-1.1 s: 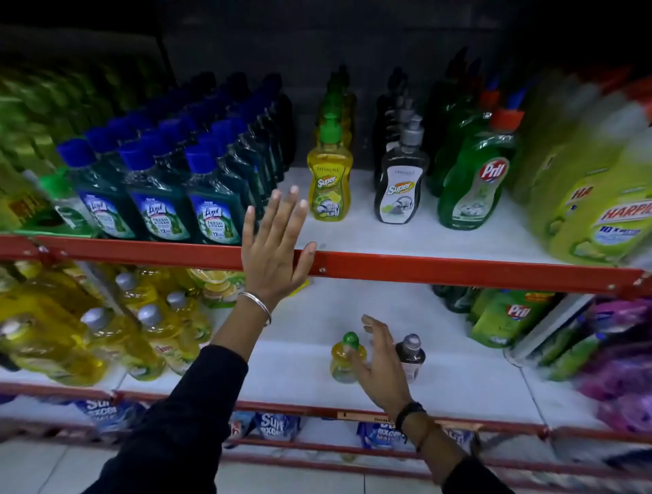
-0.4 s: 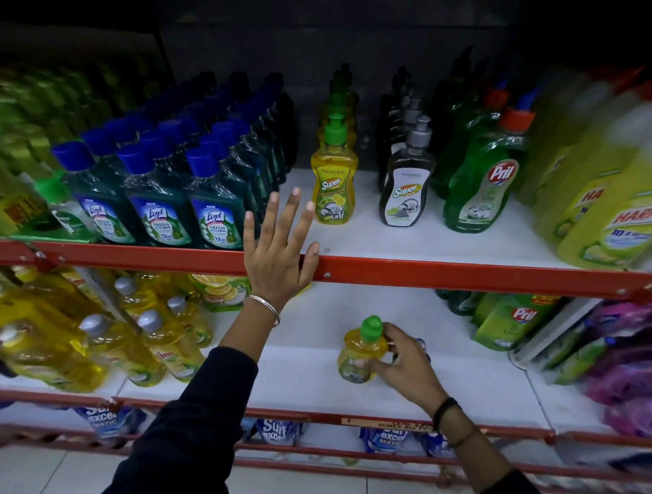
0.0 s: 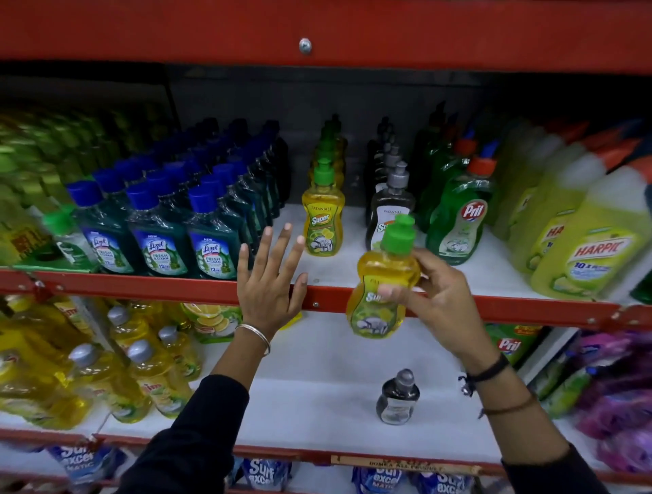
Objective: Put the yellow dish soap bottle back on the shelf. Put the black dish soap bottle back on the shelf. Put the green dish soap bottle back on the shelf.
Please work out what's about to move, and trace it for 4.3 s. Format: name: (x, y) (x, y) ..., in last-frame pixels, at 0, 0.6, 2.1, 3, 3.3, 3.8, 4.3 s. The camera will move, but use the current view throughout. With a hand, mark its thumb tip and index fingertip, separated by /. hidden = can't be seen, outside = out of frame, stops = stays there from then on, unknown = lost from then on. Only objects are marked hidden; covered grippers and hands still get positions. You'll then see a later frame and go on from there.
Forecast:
yellow dish soap bottle with green cap: (382, 285) (324, 236) stops
black dish soap bottle with grey cap: (397, 399) (397, 399) (405, 371) (396, 242) stops
left hand: (303, 265)/(295, 228) (302, 267)/(288, 229) (300, 267)/(292, 230) (301, 268)/(293, 231) (312, 263)/(290, 225) (378, 258)/(367, 217) (381, 259)/(369, 219)
right hand: (378, 289)/(384, 250) (317, 230)/(333, 207) (399, 379)/(406, 351) (390, 236)/(409, 213) (420, 244)/(437, 222) outside outside

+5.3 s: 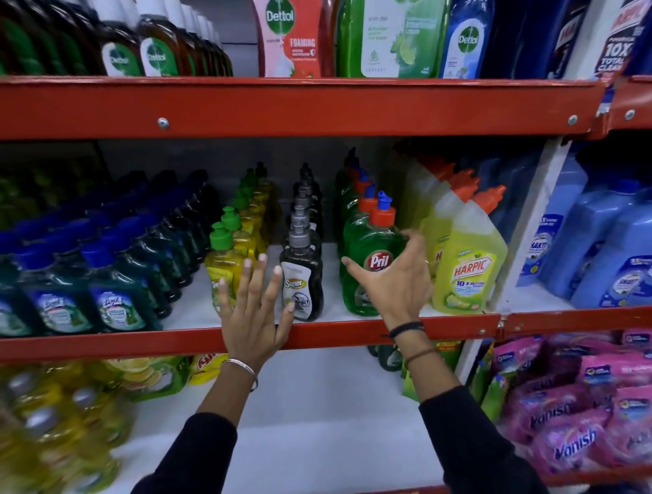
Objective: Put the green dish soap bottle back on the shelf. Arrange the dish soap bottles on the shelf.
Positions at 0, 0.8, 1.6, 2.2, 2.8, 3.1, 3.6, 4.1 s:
left hand: (288, 296)/(273, 259) (362, 270)/(336, 245) (296, 297)/(308, 272) (256, 268)/(279, 246) (255, 272)/(277, 249) (172, 283)/(184, 258) (151, 278)/(200, 247) (161, 277)/(195, 248)
right hand: (345, 256)/(402, 231) (432, 265)/(393, 255) (396, 293)/(370, 273) (347, 266)/(315, 260) (345, 270)/(321, 264) (268, 309)/(265, 283) (273, 263)/(249, 262) (269, 266)/(246, 265)

